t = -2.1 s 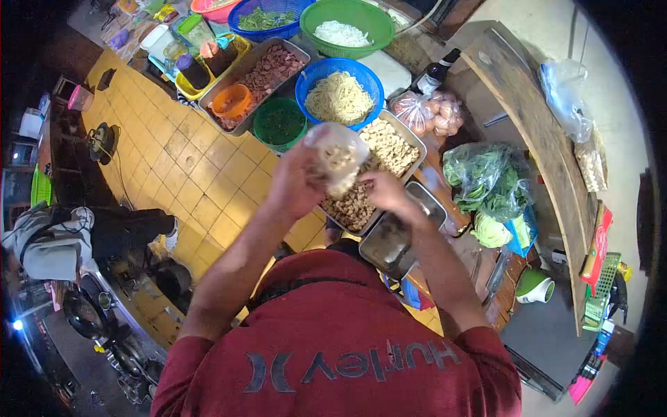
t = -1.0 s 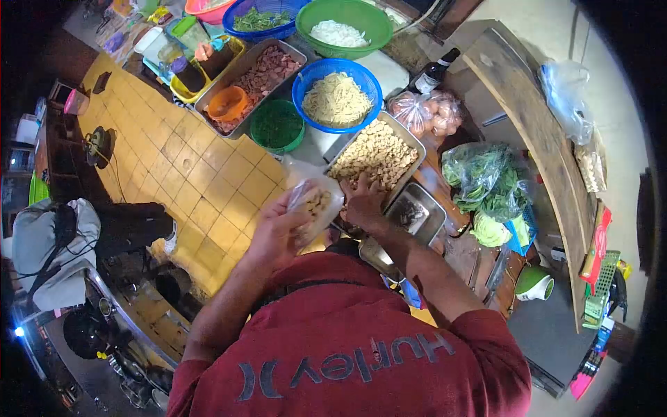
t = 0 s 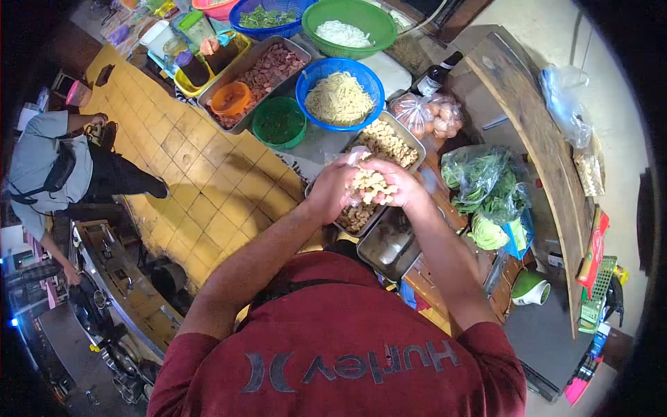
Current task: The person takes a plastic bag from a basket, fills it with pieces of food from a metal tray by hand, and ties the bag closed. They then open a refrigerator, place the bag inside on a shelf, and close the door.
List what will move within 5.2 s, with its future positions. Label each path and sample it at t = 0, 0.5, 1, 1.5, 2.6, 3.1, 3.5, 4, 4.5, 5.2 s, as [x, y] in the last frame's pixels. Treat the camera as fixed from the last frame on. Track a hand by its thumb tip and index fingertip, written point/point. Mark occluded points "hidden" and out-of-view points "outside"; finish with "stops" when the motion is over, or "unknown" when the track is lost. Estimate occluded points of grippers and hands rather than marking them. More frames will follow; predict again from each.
clear plastic bag of food pieces: [352, 172] [358, 178] [359, 186] [278, 197] [352, 172] stops
handful of diced food pieces: [373, 187] [357, 177] hidden hidden hidden hidden hidden hidden hidden hidden
handful of diced food pieces: hidden hidden hidden hidden [374, 185] [357, 171] hidden hidden hidden hidden
handful of diced food pieces: hidden hidden hidden hidden hidden hidden hidden [389, 161] [404, 166] [354, 172]
left hand: [360, 170]/[368, 156] [352, 174]/[360, 162] [332, 169]/[341, 164] [264, 201]/[270, 181] [362, 168]/[373, 155] [345, 163]/[353, 156] [324, 157]/[334, 153] [323, 155]/[338, 154] [339, 150]/[349, 150] [335, 150]/[352, 152]
right hand: [366, 162]/[356, 171] [362, 168]/[351, 168] [369, 165]/[368, 143] [342, 205]/[350, 167] [366, 167]/[359, 168] [364, 162]/[357, 146] [392, 160]/[397, 145] [372, 167]/[380, 164] [397, 152]/[397, 143] [361, 159]/[352, 159]

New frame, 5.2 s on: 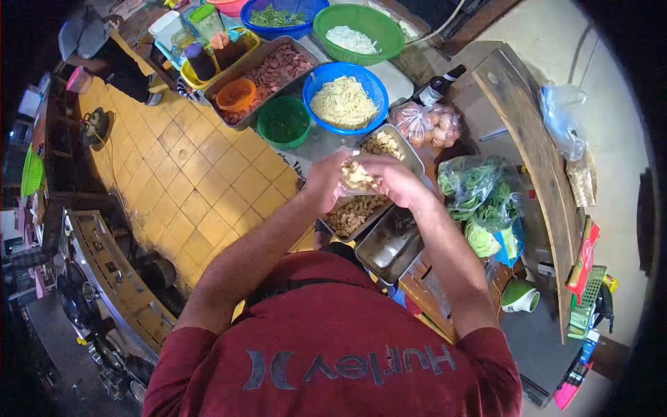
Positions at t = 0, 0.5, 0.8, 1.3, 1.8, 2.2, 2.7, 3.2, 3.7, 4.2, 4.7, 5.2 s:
clear plastic bag of food pieces: [356, 174] [362, 191] [328, 206] [207, 253] [202, 246] [214, 241] [224, 241] [235, 225] [238, 228] [231, 234] [263, 240] [331, 244]
small green plastic bowl: [283, 122] [283, 122] [283, 122] [283, 122] [283, 122] [283, 122] [281, 144] [391, 157] [400, 148] [283, 133] stops
left hand: [341, 152]/[358, 154] [348, 177]/[359, 180] [290, 197]/[305, 191] [179, 261]/[188, 253] [174, 256]/[183, 256] [184, 239]/[197, 233] [191, 241]/[202, 237] [201, 222]/[213, 213] [205, 221]/[216, 212] [198, 233]/[211, 224] [251, 234]/[257, 230] [316, 223]/[323, 229]
right hand: [366, 162]/[357, 162] [400, 174]/[396, 175] [337, 159]/[334, 150] [323, 144]/[327, 129] [311, 143]/[314, 140] [326, 154]/[331, 151] [303, 149]/[301, 148] [404, 177]/[420, 161] [406, 169]/[427, 158] [299, 145]/[299, 145] [327, 199]/[320, 189] [330, 210]/[324, 203]

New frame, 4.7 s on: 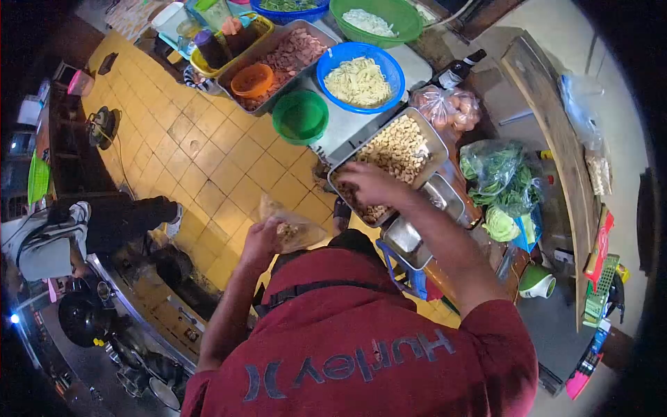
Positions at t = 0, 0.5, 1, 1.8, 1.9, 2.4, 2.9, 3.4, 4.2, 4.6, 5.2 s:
clear plastic bag of food pieces: [291, 228] [358, 230] [343, 211] [389, 182] [391, 181] [386, 185] [335, 171] [279, 183] [381, 159] [395, 166] [386, 166]
handful of diced food pieces: hidden hidden [377, 169] [410, 201] [407, 202] [385, 194] hidden hidden hidden hidden hidden
handful of diced food pieces: hidden hidden hidden hidden hidden hidden hidden hidden hidden [457, 176] [397, 171]
left hand: [278, 222]/[283, 218] [342, 209]/[350, 214] [316, 193]/[334, 195] [396, 188]/[404, 193] [397, 188]/[405, 192] [375, 178]/[383, 178] [289, 152]/[306, 146] [237, 182]/[255, 169] [352, 142]/[359, 133] [381, 147]/[397, 148] [383, 146]/[395, 148]
right hand: [354, 184]/[346, 174] [357, 195]/[349, 188] [372, 176]/[368, 168] [406, 178]/[398, 179] [404, 181]/[397, 183] [394, 195]/[388, 184] [389, 204]/[398, 177] [376, 195]/[382, 180] [374, 190]/[373, 180] [444, 170]/[445, 159] [394, 160]/[387, 148]

